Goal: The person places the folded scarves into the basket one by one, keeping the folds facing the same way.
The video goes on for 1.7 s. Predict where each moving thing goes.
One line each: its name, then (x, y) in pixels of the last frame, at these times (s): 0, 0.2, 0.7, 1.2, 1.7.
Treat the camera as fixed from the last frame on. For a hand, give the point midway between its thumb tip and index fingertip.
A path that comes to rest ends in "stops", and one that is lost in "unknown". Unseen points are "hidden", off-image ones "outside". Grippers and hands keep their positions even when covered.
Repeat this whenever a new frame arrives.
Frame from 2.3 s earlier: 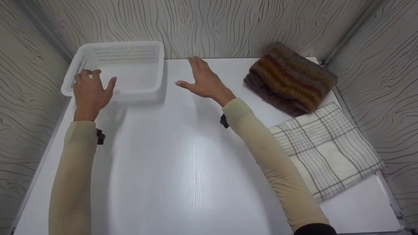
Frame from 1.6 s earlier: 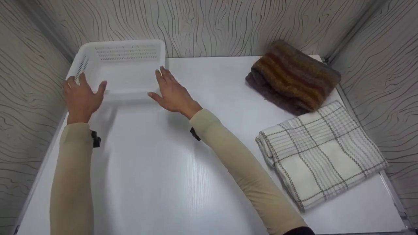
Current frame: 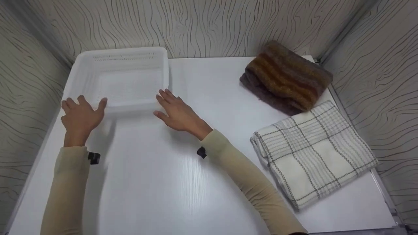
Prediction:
white plastic basket: (120, 80) (119, 80) (120, 81) (123, 80) (132, 80)
left hand: (97, 104) (92, 101) (76, 94) (74, 96) (86, 97)
right hand: (161, 110) (162, 105) (162, 89) (168, 91) (178, 90)

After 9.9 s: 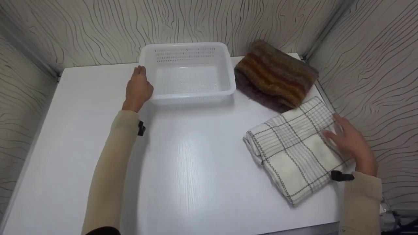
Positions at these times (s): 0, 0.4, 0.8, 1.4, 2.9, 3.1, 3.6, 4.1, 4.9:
white plaid folded scarf: (301, 149) (301, 149) (293, 150) (279, 151) (259, 152) (257, 152) (246, 151) (231, 151) (211, 148)
right hand: (334, 127) (323, 128) (319, 130) (311, 136) (297, 144) (295, 144) (283, 143) (268, 141) (248, 137)

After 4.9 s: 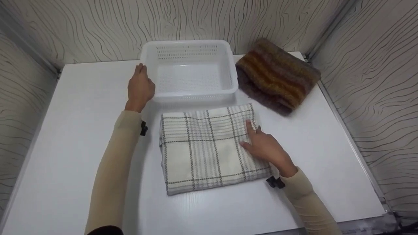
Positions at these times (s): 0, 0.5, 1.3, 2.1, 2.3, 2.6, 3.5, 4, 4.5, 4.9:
white plaid folded scarf: (212, 148) (203, 147) stops
left hand: (150, 78) (151, 77) (149, 76) (152, 106) (153, 115) (154, 123) (156, 137) (159, 144) stops
right hand: (250, 137) (241, 136) (241, 134) (250, 133) stops

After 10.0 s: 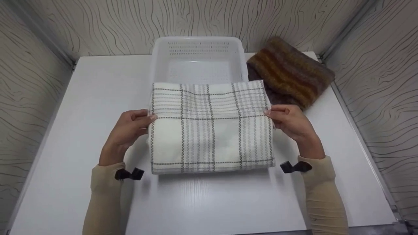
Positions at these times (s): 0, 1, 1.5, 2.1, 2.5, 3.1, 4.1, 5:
left hand: (164, 121) (163, 117) (163, 116) (163, 116) (162, 116) (162, 114) (161, 117) (155, 115)

